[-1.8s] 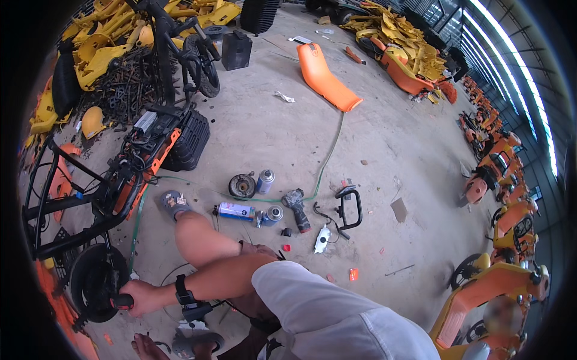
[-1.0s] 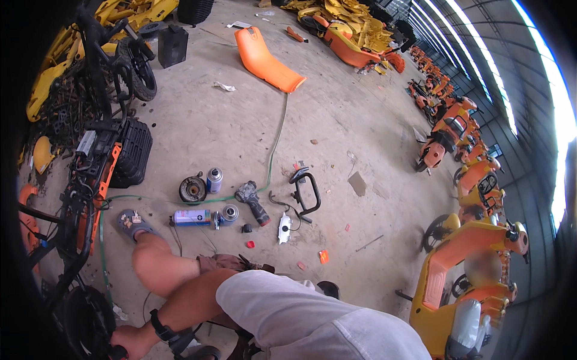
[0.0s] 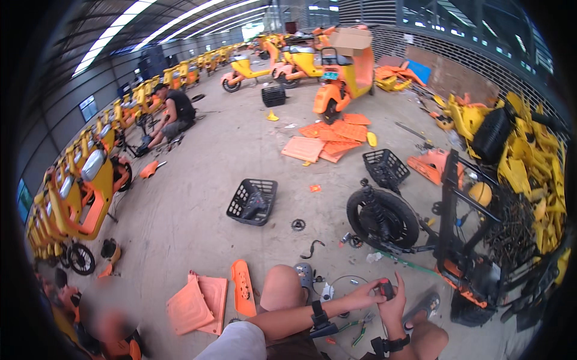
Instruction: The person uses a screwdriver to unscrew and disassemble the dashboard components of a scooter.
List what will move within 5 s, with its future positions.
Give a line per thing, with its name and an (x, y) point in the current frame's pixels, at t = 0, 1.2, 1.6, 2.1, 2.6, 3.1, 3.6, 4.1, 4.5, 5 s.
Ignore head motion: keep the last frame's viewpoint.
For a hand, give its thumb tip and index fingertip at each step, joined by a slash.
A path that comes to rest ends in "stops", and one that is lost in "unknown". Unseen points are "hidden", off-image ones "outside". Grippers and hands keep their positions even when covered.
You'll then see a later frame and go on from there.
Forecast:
black and red screwdriver: (387, 290) (395, 287) (404, 287) (419, 284) (414, 288) (416, 289) (407, 288) (405, 285) (399, 281) (384, 282)
left hand: (382, 296)/(385, 277) (378, 286)/(385, 288) (365, 290)/(372, 293) (359, 278)/(362, 286) (363, 282)/(364, 284) (363, 282)/(367, 282) (360, 281)/(366, 277) (360, 275)/(363, 277) (356, 269)/(358, 267) (345, 260)/(344, 251)
right hand: (377, 294)/(397, 273) (382, 288)/(388, 277) (396, 287)/(395, 273) (429, 282)/(420, 280) (424, 286)/(417, 284) (426, 287)/(417, 284) (416, 286)/(408, 284) (415, 281)/(403, 281) (422, 279)/(408, 277) (396, 283)/(390, 283)

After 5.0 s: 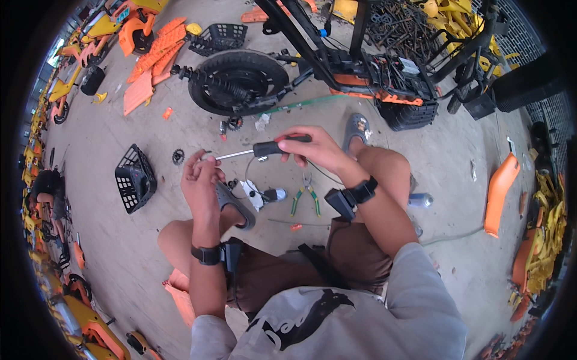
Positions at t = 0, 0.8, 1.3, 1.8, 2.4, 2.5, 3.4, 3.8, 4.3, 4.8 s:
black and red screwdriver: (269, 148) (316, 174) (321, 173) (317, 175) (315, 174) (312, 175) (323, 179) (306, 181) (281, 197) (265, 188)
dashboard display in white housing: (253, 194) (253, 194) (256, 195) (257, 196) (234, 164) (223, 160) (169, 129) (166, 137) (151, 166) (157, 149)
dark oval dashboard cover: (275, 194) (275, 194) (275, 194) (275, 194) (275, 194) (275, 194) (275, 194) (275, 194) (269, 198) (253, 172)
left hand: (209, 159)/(204, 150) (210, 156)/(214, 158) (258, 97)/(262, 98) (267, 204)/(249, 200) (233, 170)/(236, 167) (219, 163)/(224, 160) (173, 130)/(169, 121) (166, 142)/(162, 132) (149, 163)/(144, 152) (158, 150)/(154, 139)
right hand: (282, 140)/(278, 143) (316, 173)/(324, 174) (321, 175)/(323, 171) (316, 176)/(320, 172) (315, 173)/(318, 170) (313, 173)/(316, 170) (325, 180)/(329, 179) (305, 188)/(314, 186) (280, 205)/(280, 192) (263, 177)/(246, 179)

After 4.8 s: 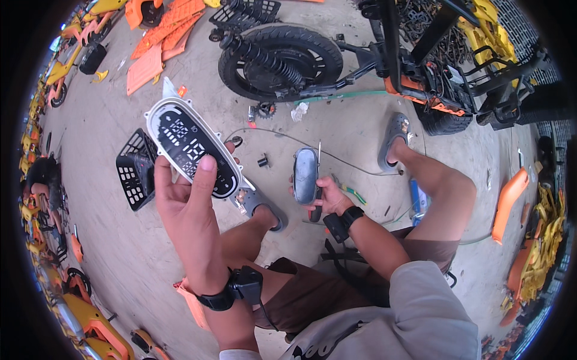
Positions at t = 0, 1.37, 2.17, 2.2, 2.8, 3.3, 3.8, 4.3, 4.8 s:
black and red screwdriver: (317, 193) (378, 188) (386, 178) (387, 179) (402, 163) (388, 169) (389, 166) (378, 183) (399, 169)
dashboard display in white housing: (192, 148) (333, 113) (361, 123) (361, 124) (369, 115) (357, 121) (356, 119) (354, 174) (363, 163)
dark oval dashboard cover: (306, 175) (369, 152) (384, 149) (384, 150) (391, 149) (388, 145) (387, 146) (382, 188) (384, 177)
left hand: (205, 158)/(192, 135) (349, 141)/(333, 118) (370, 145)/(359, 142) (369, 145)/(358, 144) (364, 135)/(360, 140) (371, 153)/(360, 133) (351, 138)/(347, 125) (356, 165)/(348, 159) (361, 187)/(359, 152)
right hand: (318, 182)/(291, 180) (369, 162)/(351, 172) (378, 154)/(371, 156) (378, 156)/(371, 156) (382, 159)/(385, 138) (364, 177)/(384, 136) (371, 177)/(385, 136) (379, 188)/(376, 166) (387, 163)/(383, 138)

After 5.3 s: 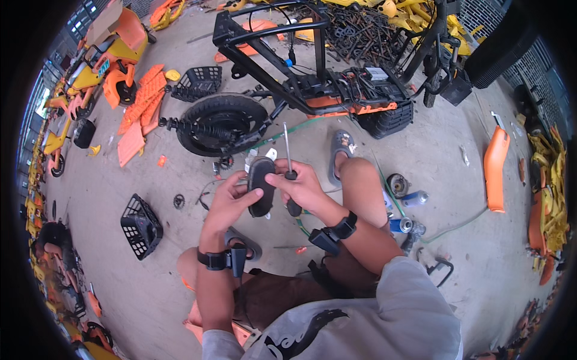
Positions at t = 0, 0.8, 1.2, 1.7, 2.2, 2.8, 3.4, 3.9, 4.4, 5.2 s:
black and red screwdriver: (291, 178) (283, 184) (280, 186) (283, 184) (288, 190) (295, 195) (313, 210) (325, 223) stops
dashboard display in white housing: (259, 182) (249, 185) (249, 190) (257, 190) (252, 181) (202, 155) (202, 166) (206, 164) (209, 164) (214, 164)
dark oval dashboard cover: (261, 186) (251, 188) (252, 193) (259, 195) (255, 184) (207, 156) (206, 166) (210, 164) (213, 166) (217, 166)
green and yellow pliers: (303, 225) (303, 225) (303, 225) (303, 225) (303, 225) (303, 225) (297, 217) stops
left hand: (260, 191)/(256, 175) (256, 202)/(249, 181) (253, 201)/(248, 183) (260, 200)/(256, 194) (253, 200)/(245, 177) (212, 170)/(198, 157) (210, 183)/(198, 167) (212, 180)/(201, 163) (215, 182)/(204, 165) (218, 182)/(209, 165)
right hand: (268, 177)/(269, 169) (258, 182)/(260, 175) (256, 190)/(263, 185) (260, 185)/(264, 181) (273, 166)/(271, 169) (292, 203)/(293, 196) (315, 216)/(318, 218) (327, 226)/(331, 224) (332, 226)/(335, 222) (332, 227)/(334, 223)

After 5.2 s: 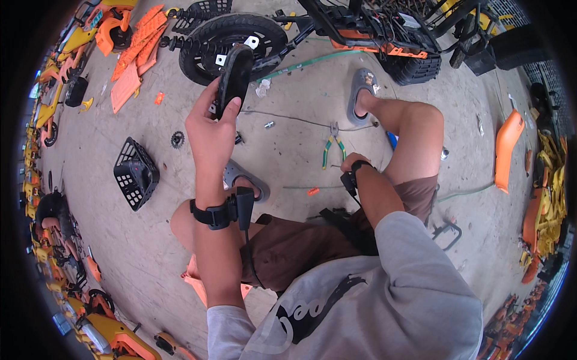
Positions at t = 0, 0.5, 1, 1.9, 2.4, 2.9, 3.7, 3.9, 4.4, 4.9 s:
black and red screwdriver: (341, 166) (324, 144) (329, 128) (329, 129) (305, 128) (327, 152) (321, 146) stops
dashboard display in white housing: (231, 79) (220, 80) (211, 89) (246, 81) (207, 80) (198, 94) (207, 84) (206, 85) (203, 86) (200, 85)
dark oval dashboard cover: (235, 81) (225, 81) (211, 89) (246, 80) (207, 79) (197, 93) (207, 84) (206, 85) (203, 86) (200, 85)
left hand: (235, 101)/(223, 80) (227, 98)/(215, 80) (210, 96)/(207, 90) (244, 89)/(245, 83) (206, 86)/(209, 80) (194, 100)/(198, 93) (201, 92)/(205, 85) (200, 93)/(204, 86) (197, 95)/(202, 86) (195, 95)/(199, 87)
right hand: (348, 169)/(351, 165) (330, 149)/(337, 151) (324, 129)/(315, 132) (327, 121)/(311, 130) (305, 132)/(306, 134) (326, 154)/(332, 158) (319, 147)/(325, 149) stops

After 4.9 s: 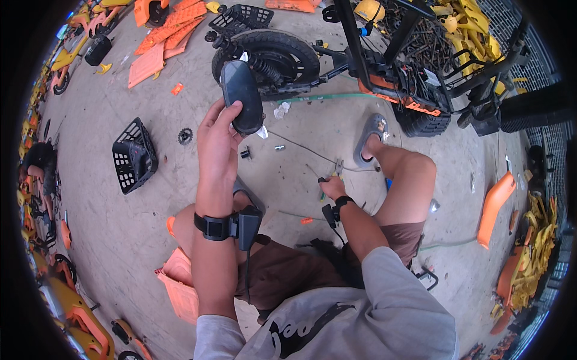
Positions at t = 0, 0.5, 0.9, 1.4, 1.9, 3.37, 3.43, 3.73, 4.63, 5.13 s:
black and red screwdriver: (321, 180) (316, 142) (343, 153) (351, 154) (350, 155) (353, 154) (352, 153) (341, 155) (330, 154) (338, 154)
dashboard display in white housing: (242, 96) (226, 97) (252, 98) (266, 97) (268, 98) (271, 101) (270, 102) (277, 100) (284, 103) (316, 126)
dark oval dashboard cover: (242, 96) (227, 97) (252, 97) (267, 95) (269, 97) (271, 99) (270, 99) (278, 98) (285, 100) (315, 132)
left hand: (236, 105)/(238, 97) (227, 103)/(221, 97) (246, 100)/(246, 95) (260, 99)/(261, 93) (266, 103)/(265, 94) (280, 115)/(266, 97) (280, 115)/(267, 97) (279, 111)/(269, 94) (292, 110)/(293, 111) (316, 165)/(309, 156)
right hand: (320, 182)/(324, 183) (317, 151)/(316, 144) (344, 165)/(344, 147) (353, 167)/(356, 147) (354, 167)/(355, 147) (356, 166)/(358, 144) (355, 164)/(356, 144) (343, 166)/(339, 149) (332, 164)/(330, 150) (328, 161)/(326, 157)

